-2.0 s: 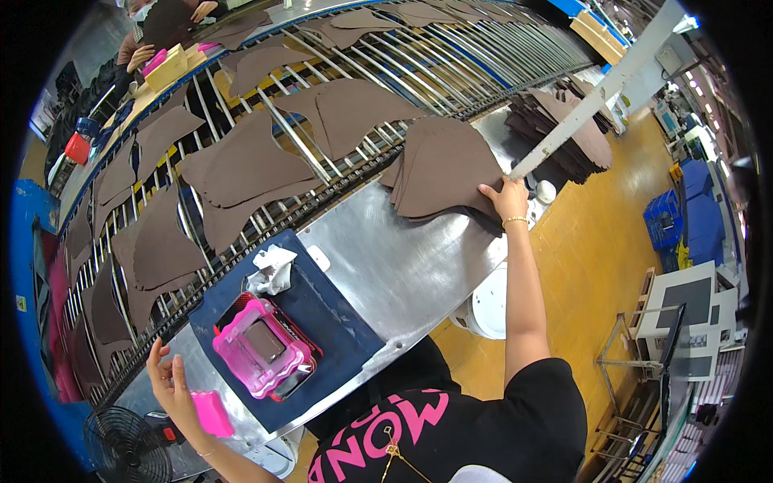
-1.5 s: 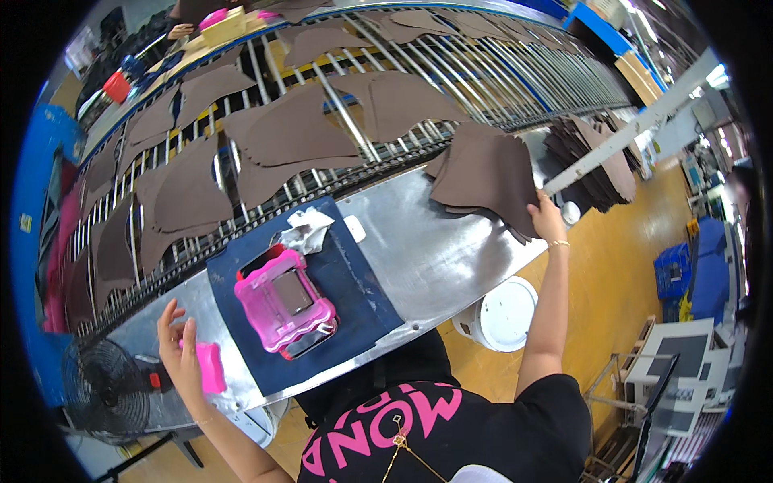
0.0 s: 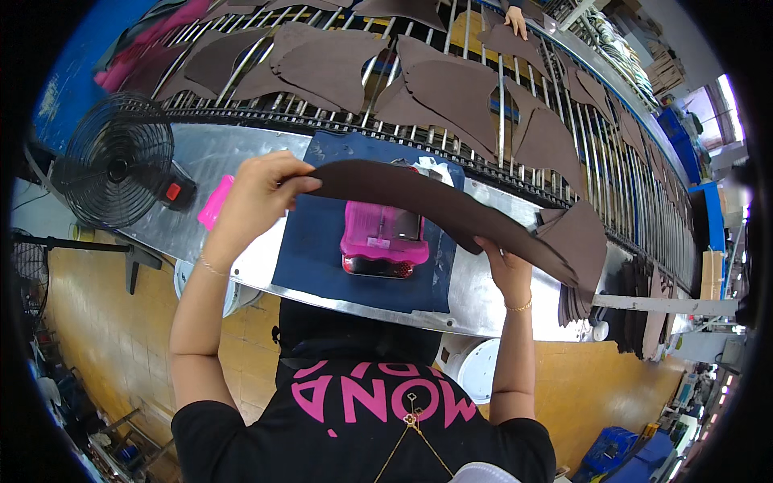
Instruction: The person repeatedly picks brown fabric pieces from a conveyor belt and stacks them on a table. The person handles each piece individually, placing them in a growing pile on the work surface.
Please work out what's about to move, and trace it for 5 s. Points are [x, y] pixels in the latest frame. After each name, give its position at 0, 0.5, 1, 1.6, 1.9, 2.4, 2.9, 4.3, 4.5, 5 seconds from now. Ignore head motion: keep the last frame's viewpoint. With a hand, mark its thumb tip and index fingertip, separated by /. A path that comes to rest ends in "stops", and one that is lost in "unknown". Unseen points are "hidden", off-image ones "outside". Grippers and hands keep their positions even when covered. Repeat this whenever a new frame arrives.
brown fabric piece: [441, 203] [593, 258] [647, 188] [587, 115] [546, 112] stops
brown fabric piece: [582, 239] [582, 239] [582, 239] [582, 239] [582, 239] [582, 239] [585, 249] [381, 91] [432, 156] [583, 230]
left hand: [312, 184]/[310, 178] [455, 212]/[454, 202] [620, 84]/[616, 76] [482, 19]/outside [301, 80]/[289, 31] [277, 123]/[256, 80] [284, 143]/[256, 94] [218, 146]/[218, 140] [287, 176]/[285, 171] [427, 216]/[420, 209]
right hand: [487, 238]/[478, 227] [574, 304]/[579, 301] [618, 262]/[614, 268] [574, 160]/[577, 157] [548, 141]/[557, 152] [582, 255]/[593, 258] [585, 288]/[592, 298] [431, 209]/[434, 204] [469, 235]/[470, 228] [580, 295]/[585, 291]

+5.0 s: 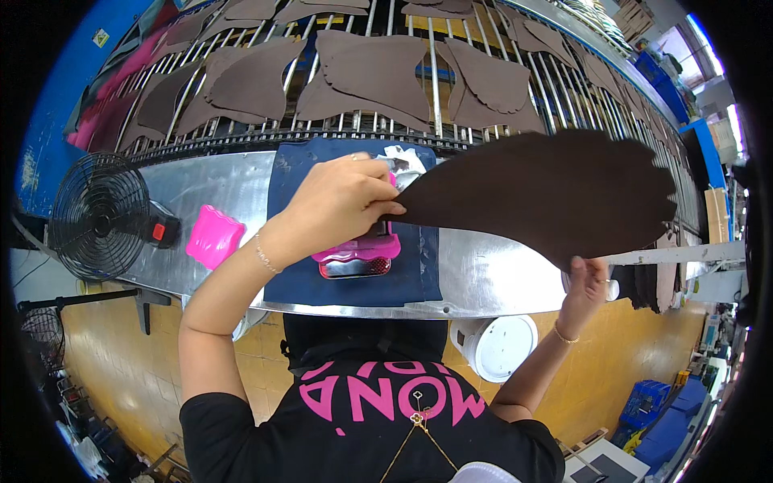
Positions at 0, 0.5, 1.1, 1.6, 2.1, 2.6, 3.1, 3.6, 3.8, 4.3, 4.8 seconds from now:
brown fabric piece: [556, 193] [591, 115] [520, 76] [514, 91] [505, 95] stops
brown fabric piece: [568, 207] [568, 207] [568, 207] [568, 207] [568, 207] [565, 205] [586, 128] [330, 79] [296, 87] [421, 149] [565, 175]
left hand: [391, 209]/[383, 202] [548, 20]/[536, 14] [486, 59]/[548, 44] [245, 130]/[237, 84] [262, 145]/[246, 103] [260, 160]/[243, 118] [301, 152]/[276, 99] [178, 163]/[178, 148] [140, 185]/[139, 173] [263, 199]/[265, 195] [409, 208]/[410, 197]
right hand: [576, 260]/[582, 254] [613, 176]/[662, 189] [485, 112]/[480, 108] [497, 108]/[491, 107] [579, 213]/[583, 220] [580, 246]/[599, 249] [625, 210]/[624, 195] [401, 187]/[406, 168] [362, 193]/[369, 179] [455, 221]/[454, 216] [583, 240]/[581, 237]

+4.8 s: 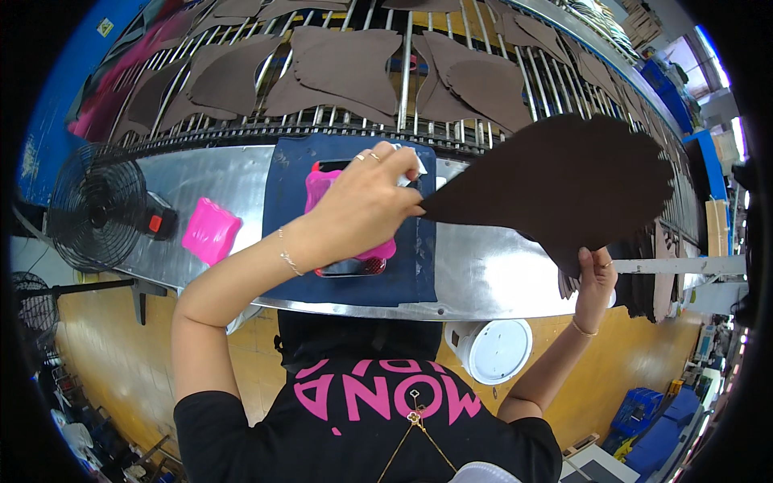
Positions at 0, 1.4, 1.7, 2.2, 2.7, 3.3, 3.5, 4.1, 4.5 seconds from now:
brown fabric piece: [568, 181] [558, 112] stops
brown fabric piece: hidden [563, 211] [566, 208] [572, 213] [538, 74] [300, 76] [331, 110] [510, 221] [591, 184]
left hand: [408, 208]/[409, 197] [254, 166]/[251, 168] [257, 176]/[256, 184] [258, 190]/[256, 187] [314, 160]/[292, 107] [147, 192]/[156, 182] [188, 201]/[191, 198] [350, 205]/[352, 195] [440, 130]/[442, 119]
right hand: [583, 247]/[580, 245] [580, 239]/[589, 244] [574, 243]/[588, 254] [589, 253]/[601, 249] [605, 189]/[608, 170] [368, 192]/[374, 180] [403, 200]/[405, 187] [536, 254]/[536, 250] [570, 256]/[572, 248]

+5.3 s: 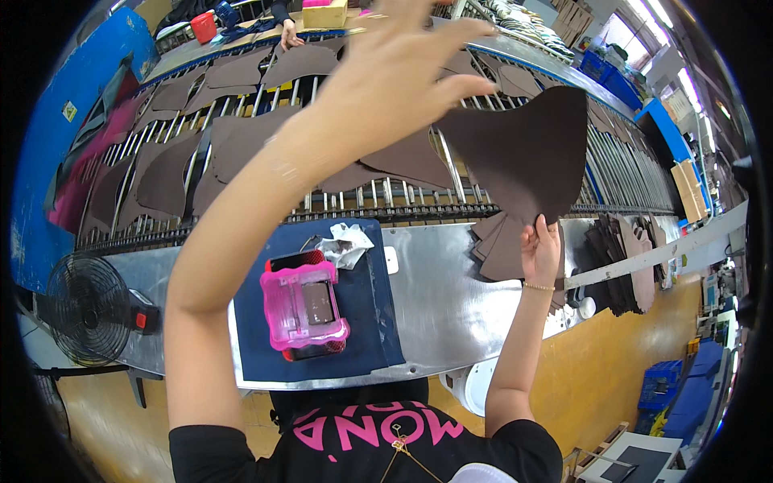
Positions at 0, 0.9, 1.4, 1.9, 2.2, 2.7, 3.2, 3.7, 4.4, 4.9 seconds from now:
brown fabric piece: [531, 151] [476, 130] stops
brown fabric piece: [505, 251] [505, 251] [531, 243] [539, 247] [542, 251] [520, 189] [270, 176] [332, 262] [525, 181] [507, 142]
left hand: [467, 79]/[472, 39] [169, 268]/[153, 245] [183, 270]/[171, 246] [176, 281]/[164, 257] [188, 281]/[176, 256] [244, 256]/[230, 213] [122, 272]/[124, 259] [220, 298]/[219, 297] [369, 266]/[368, 240] [224, 249]/[219, 227]
right hand: [543, 214]/[542, 210] [528, 172]/[523, 177] [542, 268]/[559, 270] [537, 269]/[568, 273] [547, 272]/[559, 272] [547, 237]/[542, 219] [320, 283]/[328, 268] [397, 286]/[398, 276] [575, 240]/[573, 236] [554, 174]/[551, 168]

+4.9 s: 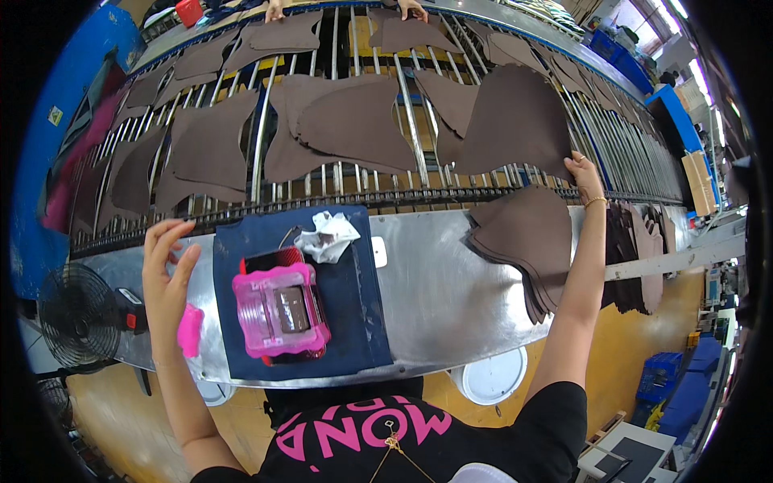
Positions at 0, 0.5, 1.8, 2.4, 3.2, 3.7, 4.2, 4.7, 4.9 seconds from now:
brown fabric piece: [513, 121] [483, 132] [462, 130] stops
brown fabric piece: [529, 232] [529, 232] [527, 227] [537, 237] [200, 195] [193, 213] [392, 282] [521, 240] [483, 196]
left hand: [197, 252]/[191, 228] [185, 250]/[180, 231] [182, 294]/[172, 269] [189, 300]/[174, 270] [149, 290]/[155, 274] [130, 317]/[133, 308] [248, 298]/[249, 288] [358, 225]/[355, 210] [440, 111]/[439, 102]
right hand: [564, 158]/[560, 150] [530, 155]/[541, 147] [550, 232]/[571, 227] [562, 269]/[576, 257] [347, 252]/[347, 216] [309, 286]/[305, 277] [442, 293]/[445, 290] [533, 271]/[546, 259] [541, 229]/[571, 213]

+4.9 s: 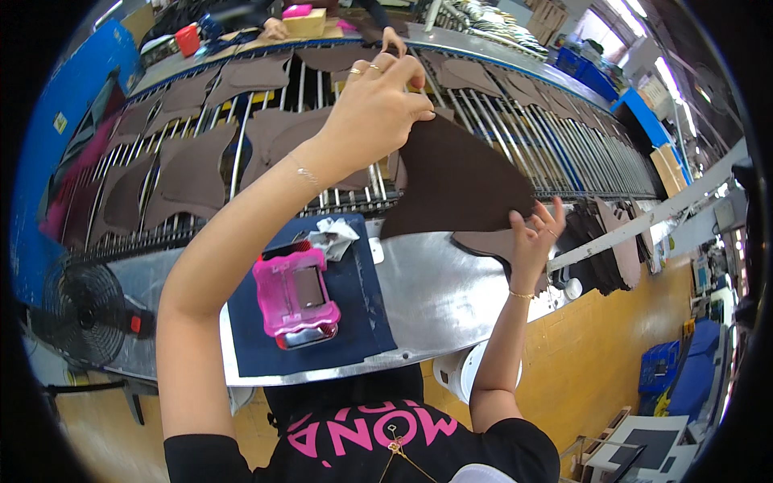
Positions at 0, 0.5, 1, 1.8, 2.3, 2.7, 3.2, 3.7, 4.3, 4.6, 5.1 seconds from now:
brown fabric piece: [457, 179] [423, 142] [441, 138] [424, 142] stops
brown fabric piece: [489, 243] [489, 243] [489, 243] [510, 223] [511, 225] [512, 168] [226, 196] [223, 206] [383, 278] [458, 239] [519, 125]
left hand: [420, 120]/[419, 114] [421, 117]/[434, 90] [175, 223]/[166, 200] [189, 250]/[178, 227] [184, 269]/[168, 245] [232, 259]/[214, 225] [161, 277]/[163, 269] [147, 300]/[148, 297] [287, 280]/[286, 271] [346, 273]/[342, 262] [229, 241]/[227, 220]
right hand: [510, 214]/[534, 197] [423, 179]/[421, 175] [425, 160]/[430, 160] [520, 249]/[539, 244] [530, 265]/[545, 257] [561, 233]/[562, 220] [337, 261]/[337, 226] [319, 274]/[319, 262] [464, 279]/[466, 272] [521, 279]/[526, 269] [519, 176]/[524, 164]

